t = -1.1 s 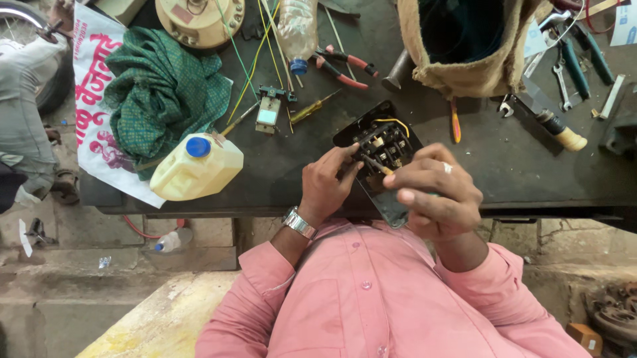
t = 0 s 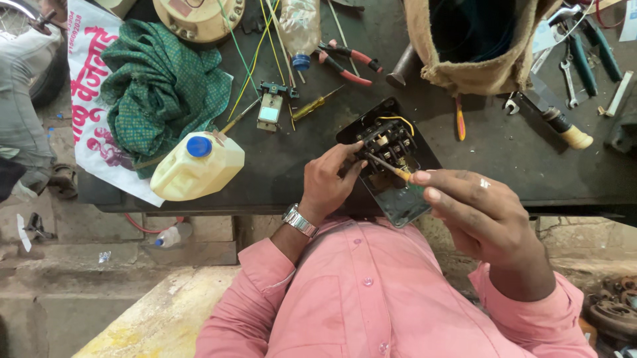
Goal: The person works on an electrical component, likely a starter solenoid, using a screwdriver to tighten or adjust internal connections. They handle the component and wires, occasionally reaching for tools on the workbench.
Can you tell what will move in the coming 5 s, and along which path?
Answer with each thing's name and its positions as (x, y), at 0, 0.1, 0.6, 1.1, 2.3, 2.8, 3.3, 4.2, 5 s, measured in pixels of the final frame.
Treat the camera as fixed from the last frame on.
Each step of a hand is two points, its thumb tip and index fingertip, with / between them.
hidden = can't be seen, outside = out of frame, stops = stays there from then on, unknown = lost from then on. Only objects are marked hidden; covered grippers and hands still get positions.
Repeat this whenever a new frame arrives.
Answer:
green-handled screwdriver: (406, 176) (406, 175) (399, 175) (381, 163) hidden (388, 164) (387, 161) (382, 181) (384, 170)
right hand: (431, 201)/(428, 186) (433, 195)/(430, 184) (440, 215)/(422, 195) (429, 176)/(434, 187) (416, 169)/(406, 188) (434, 185)/(449, 177) (443, 153)/(436, 179) (397, 215)/(393, 208) (428, 167)/(422, 167)

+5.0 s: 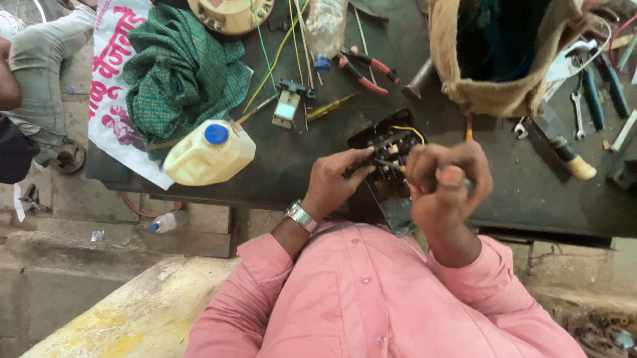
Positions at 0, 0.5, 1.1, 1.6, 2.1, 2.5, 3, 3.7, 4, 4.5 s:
green-handled screwdriver: (404, 170) (518, 155) (473, 141) (483, 140) stops
black starter box with contacts and yellow wire: (396, 171) (407, 173) (411, 167) stops
small metal solenoid coil assembly: (288, 103) hidden hidden (346, 169) (339, 184) (317, 163) (312, 136) stops
left hand: (372, 169)/(372, 148) (373, 166)/(376, 149) (289, 130)/(305, 75) (351, 188)/(335, 137) (302, 165)/(338, 165) (330, 167)/(313, 149) (325, 152)/(310, 103) (381, 181)/(378, 176) (374, 192)/(375, 177) (390, 204)/(375, 204)
right hand: (452, 170)/(442, 171) (571, 166)/(562, 154) (479, 162)/(485, 155) (482, 168)/(484, 160) (453, 175)/(454, 166) (415, 181)/(426, 178) (426, 186)/(422, 178) (421, 188)/(429, 178) (420, 186)/(430, 181) (425, 184)/(430, 168)

